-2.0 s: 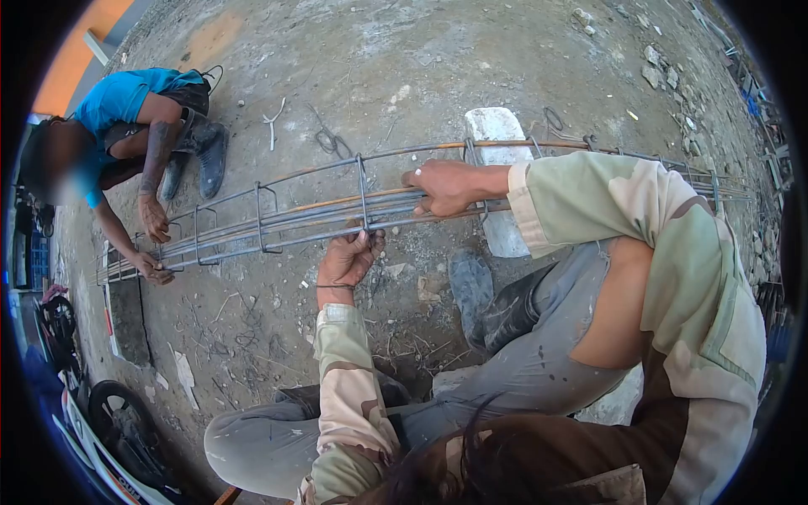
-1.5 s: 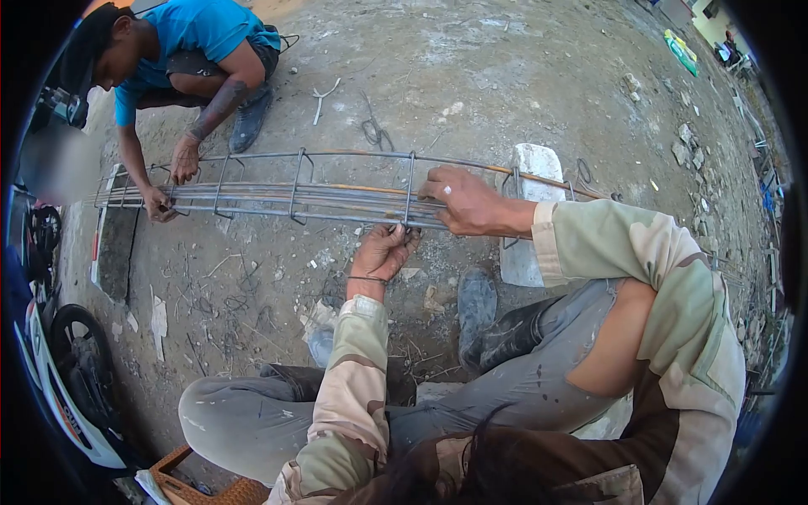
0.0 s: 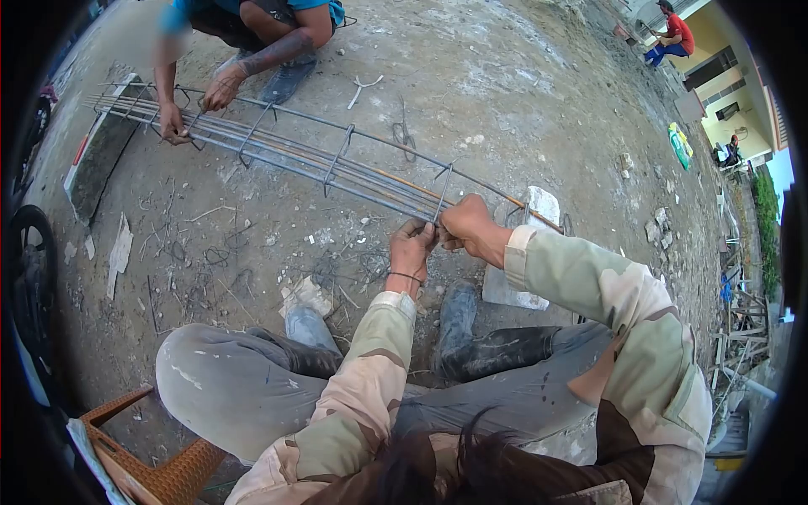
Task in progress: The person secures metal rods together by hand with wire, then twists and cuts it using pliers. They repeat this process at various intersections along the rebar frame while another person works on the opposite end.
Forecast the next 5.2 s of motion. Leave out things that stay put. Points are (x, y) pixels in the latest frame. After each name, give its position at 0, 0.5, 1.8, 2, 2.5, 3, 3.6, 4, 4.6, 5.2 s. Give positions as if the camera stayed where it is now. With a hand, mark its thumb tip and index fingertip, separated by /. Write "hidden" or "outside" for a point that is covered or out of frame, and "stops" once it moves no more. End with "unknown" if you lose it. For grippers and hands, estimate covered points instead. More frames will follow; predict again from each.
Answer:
long steel pliers: (567, 227) (567, 227) (567, 227) (567, 227) (567, 227) (567, 227) (567, 227) (585, 273) (687, 261) (563, 266)
left hand: (431, 224)/(432, 221) (422, 233)/(416, 228) (419, 214)/(411, 216) (422, 226)/(413, 226) (429, 233)/(432, 231) (425, 231)/(423, 231) (438, 217)/(428, 228) (430, 211)/(429, 222) (417, 228)/(440, 231) (430, 218)/(434, 227)
right hand: (440, 217)/(439, 222) (442, 230)/(438, 228) (431, 236)/(435, 235) (429, 231)/(432, 237) (439, 230)/(435, 232) (435, 240)/(438, 240) (585, 272)/(578, 258) (580, 310)/(587, 312) (674, 281)/(681, 277) (563, 284)/(550, 272)

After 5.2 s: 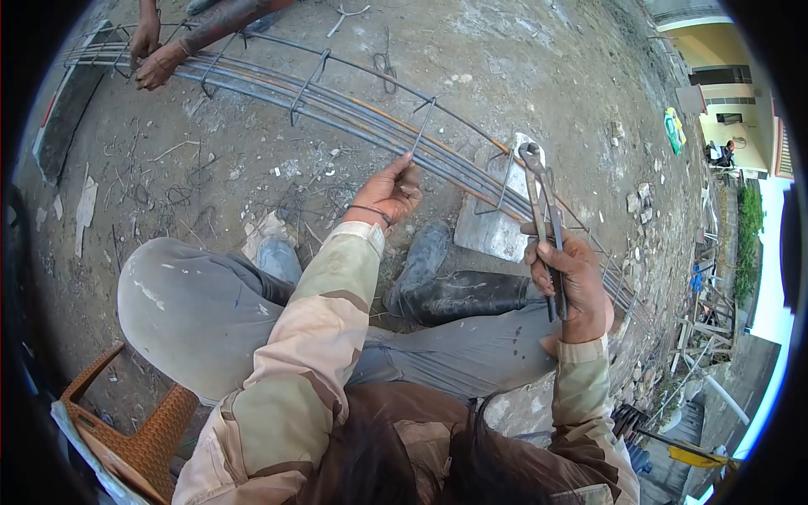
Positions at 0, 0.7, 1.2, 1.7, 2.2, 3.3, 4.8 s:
long steel pliers: (545, 221) (412, 230) (401, 220) (418, 217) (424, 211) (431, 195) (395, 218)
short piece of tie wire: (412, 160) (407, 178) (398, 166) (401, 165) (400, 165) (396, 158) (406, 169)
left hand: (404, 152)/(408, 162) (386, 173)/(403, 181) (392, 165)/(419, 170) (400, 166)/(432, 163) (404, 172)/(434, 160) (400, 140)/(398, 149) (401, 167)/(409, 164)
right hand: (547, 241)/(533, 226) (433, 253)/(416, 235) (425, 249)/(400, 207) (429, 225)/(410, 207) (419, 209)/(419, 215) (447, 196)/(446, 227) (425, 236)/(396, 260)

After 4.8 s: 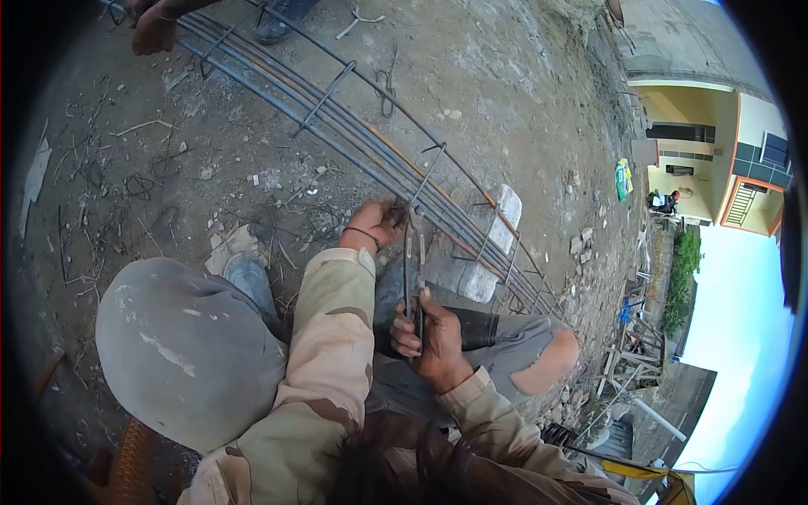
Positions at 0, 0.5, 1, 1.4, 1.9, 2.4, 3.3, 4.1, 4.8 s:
long steel pliers: (414, 271) (420, 264) (424, 275) (450, 263) (453, 252) (454, 254) (431, 274) (615, 351) (597, 337)
left hand: (389, 199)/(398, 198) (384, 199)/(394, 195) (384, 199)/(393, 195) (383, 200)/(394, 196) (386, 195)/(396, 194) (388, 195)/(398, 195) (385, 192)/(394, 194) (300, 222)/(286, 205) (360, 222)/(354, 214)
right hand: (430, 287)/(402, 308) (409, 302)/(423, 299) (439, 299)/(421, 319) (458, 300)/(472, 292) (476, 277)/(475, 293) (476, 296)/(493, 284) (440, 303)/(440, 318) (605, 371)/(619, 334) (594, 350)/(596, 326)

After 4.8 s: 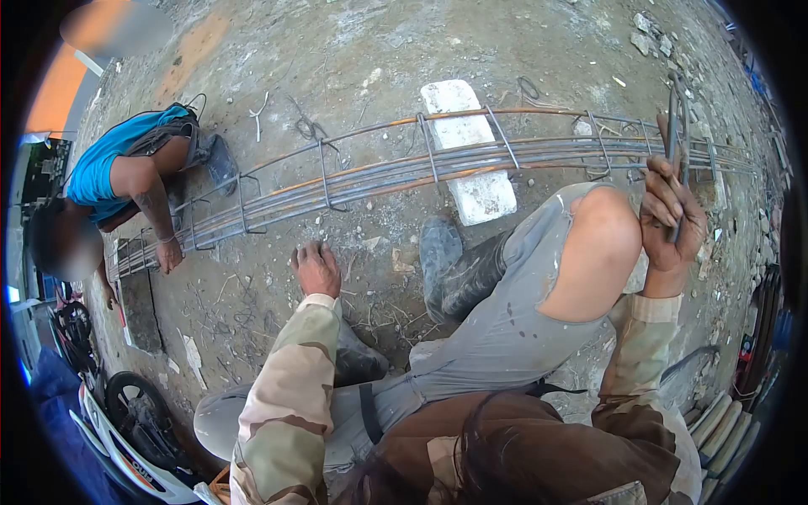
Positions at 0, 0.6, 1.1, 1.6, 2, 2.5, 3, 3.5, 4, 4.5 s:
long steel pliers: (677, 151) (609, 141) (612, 139) stops
long bent piece of tie wire: hidden (192, 129) (387, 46) (341, 47) (362, 49) (371, 51) (346, 108) (349, 134) (407, 222) (390, 229)
gray concrete block: (428, 353) (428, 353) (428, 353) (428, 353) (428, 353) (428, 353) (428, 353) (484, 343) (500, 303) hidden
left hand: (324, 246)/(319, 244) (104, 119)/(157, 125) (350, 29)/(367, 38) (307, 29)/(323, 37) (336, 33)/(348, 42) (339, 31)/(353, 41) (343, 43)/(359, 49) (365, 51)/(379, 60) (377, 201)/(389, 208) (283, 241)/(320, 209)
right hand: (679, 182)/(662, 134) (615, 168)/(629, 155) (562, 166)/(520, 97) (523, 184)/(499, 99) (532, 180)/(506, 99) (566, 167)/(572, 99) (525, 368)/(523, 350) (479, 394)/(465, 372) (618, 315)/(616, 307) (494, 292)/(445, 257)

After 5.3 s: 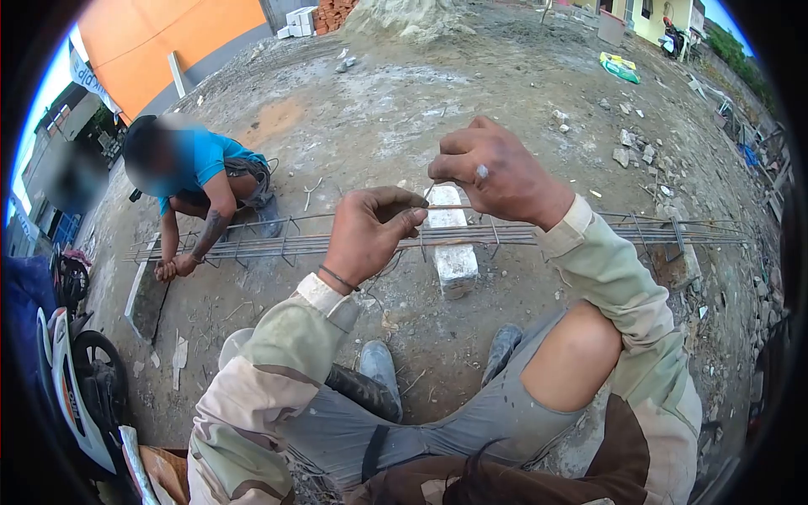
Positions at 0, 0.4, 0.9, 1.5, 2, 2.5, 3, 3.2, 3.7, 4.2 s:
long bent piece of tie wire: (414, 221) (431, 186) (443, 183) (408, 155) (411, 163) (403, 161) (437, 142) (439, 131) (411, 176) (409, 183)
left hand: (422, 216)/(422, 201) (432, 185)/(436, 185) (422, 162)/(431, 164) (377, 132)/(384, 123) (390, 141)/(387, 132) (375, 132)/(377, 133) (386, 141)/(385, 142) (377, 137)/(378, 135) (366, 130)/(340, 118) (370, 138)/(384, 124)
right hand: (457, 177)/(446, 174) (465, 147)/(440, 105) (472, 129)/(471, 99) (454, 161)/(437, 174) (431, 173)/(430, 174) (425, 154)/(426, 148) (451, 154)/(448, 142) (450, 145)/(436, 134) (427, 197)/(430, 193) (429, 209)/(428, 209)

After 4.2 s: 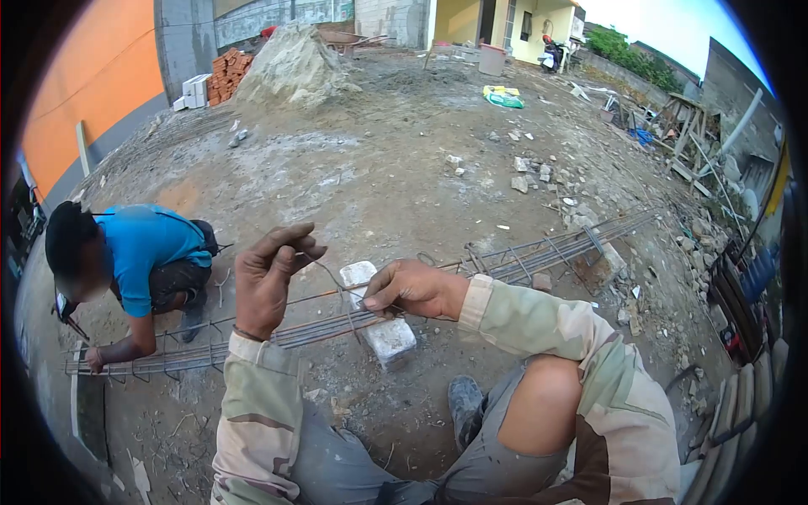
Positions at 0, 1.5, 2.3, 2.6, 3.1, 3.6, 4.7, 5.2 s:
long bent piece of tie wire: (343, 285) (377, 232) (377, 243) (372, 259) (366, 274) (356, 291) (370, 295) (358, 284)
left hand: (298, 247)/(307, 226) (286, 245)/(289, 246) (291, 258)/(291, 257) (291, 238)/(294, 231) (287, 245)/(282, 247) (292, 245)/(279, 232) (295, 269)/(297, 269) (291, 241)/(280, 221)
right hand: (367, 305)/(364, 304) (398, 260)/(402, 260) (404, 266)/(406, 268) (404, 273)/(404, 269) (391, 291)/(391, 288) (388, 315)/(388, 310) (390, 300)/(383, 290) (399, 310)/(397, 304)

